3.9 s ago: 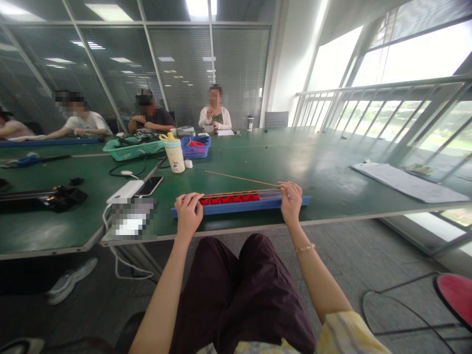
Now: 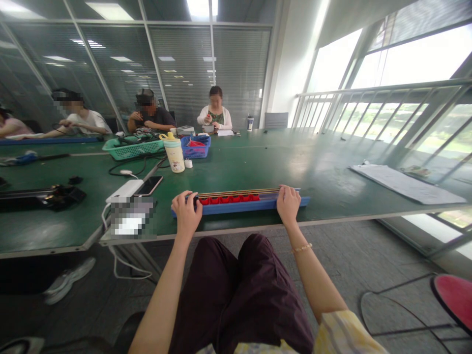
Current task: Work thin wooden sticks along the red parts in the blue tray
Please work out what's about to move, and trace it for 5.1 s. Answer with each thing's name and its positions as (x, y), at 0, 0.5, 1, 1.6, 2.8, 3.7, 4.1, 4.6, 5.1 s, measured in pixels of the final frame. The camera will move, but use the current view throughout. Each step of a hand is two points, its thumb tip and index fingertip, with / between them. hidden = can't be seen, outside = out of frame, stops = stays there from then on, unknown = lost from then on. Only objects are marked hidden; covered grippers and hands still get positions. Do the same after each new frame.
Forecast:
thin wooden stick: (247, 190) (247, 190) (247, 189) (248, 189) (249, 185) (254, 188) (253, 181) (254, 187) (256, 187)
right hand: (283, 190)/(279, 187) (283, 189)/(279, 186) (285, 189)/(280, 186) (289, 189)/(283, 183) (288, 188)/(282, 189) (287, 190)/(281, 189) (284, 179)/(280, 180) (283, 186)/(278, 185) (284, 190)/(275, 189)

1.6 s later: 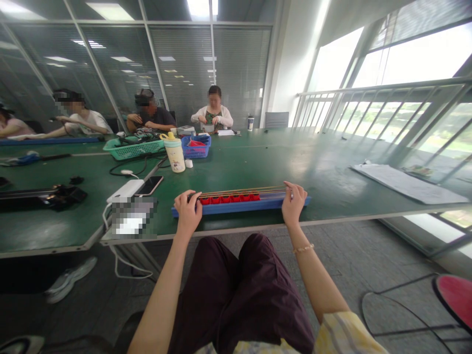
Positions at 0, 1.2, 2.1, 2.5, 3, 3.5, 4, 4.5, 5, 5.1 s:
thin wooden stick: (249, 189) (249, 184) (254, 188) (254, 181) (255, 186) stops
right hand: (289, 189)/(284, 183) (289, 188)/(282, 189) (288, 190)/(282, 189) (285, 178)/(281, 179) (283, 185)/(279, 185) (284, 190)/(276, 189) (285, 189)/(277, 189) (288, 187)/(279, 185) (280, 181)/(279, 185) (278, 183)/(279, 189)

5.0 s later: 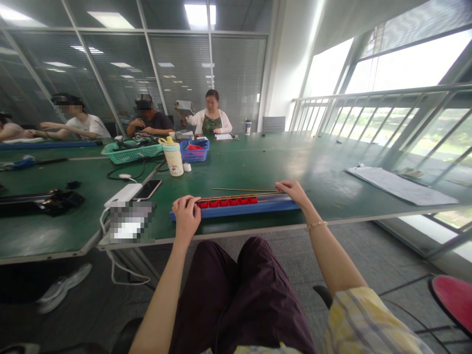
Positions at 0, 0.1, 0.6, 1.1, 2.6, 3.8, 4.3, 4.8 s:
thin wooden stick: (245, 195) (245, 195) (243, 195) (244, 195) (257, 185) (253, 190) stops
right hand: (277, 184)/(276, 188) (275, 186)/(276, 192) (273, 192)/(276, 195) (275, 188)/(279, 195) (284, 177)/(285, 187) (275, 189)/(274, 194) unknown

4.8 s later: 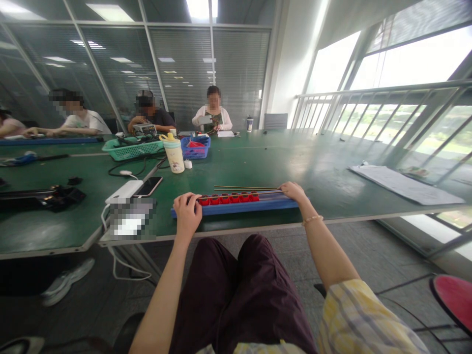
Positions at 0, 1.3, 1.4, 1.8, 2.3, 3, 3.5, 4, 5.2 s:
thin wooden stick: (245, 194) (244, 193) (244, 193) (244, 193) (244, 193) (253, 189) (257, 183) (255, 183) (255, 187)
right hand: (282, 190)/(278, 190) (281, 181)/(278, 183) (280, 184)/(277, 186) (277, 193)/(275, 192) (277, 191)/(277, 193) (284, 181)/(287, 189) (289, 179)/(292, 187) (286, 179)/(288, 188) (273, 187)/(279, 189)

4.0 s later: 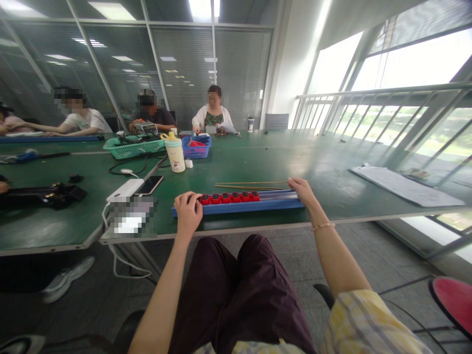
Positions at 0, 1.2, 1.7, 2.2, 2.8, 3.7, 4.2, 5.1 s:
thin wooden stick: (257, 183) (256, 187) (255, 188) (255, 188) (255, 188) (255, 186) (255, 180) (247, 191)
right hand: (288, 179)/(289, 187) (275, 187)/(280, 188) (276, 190)/(278, 187) unknown

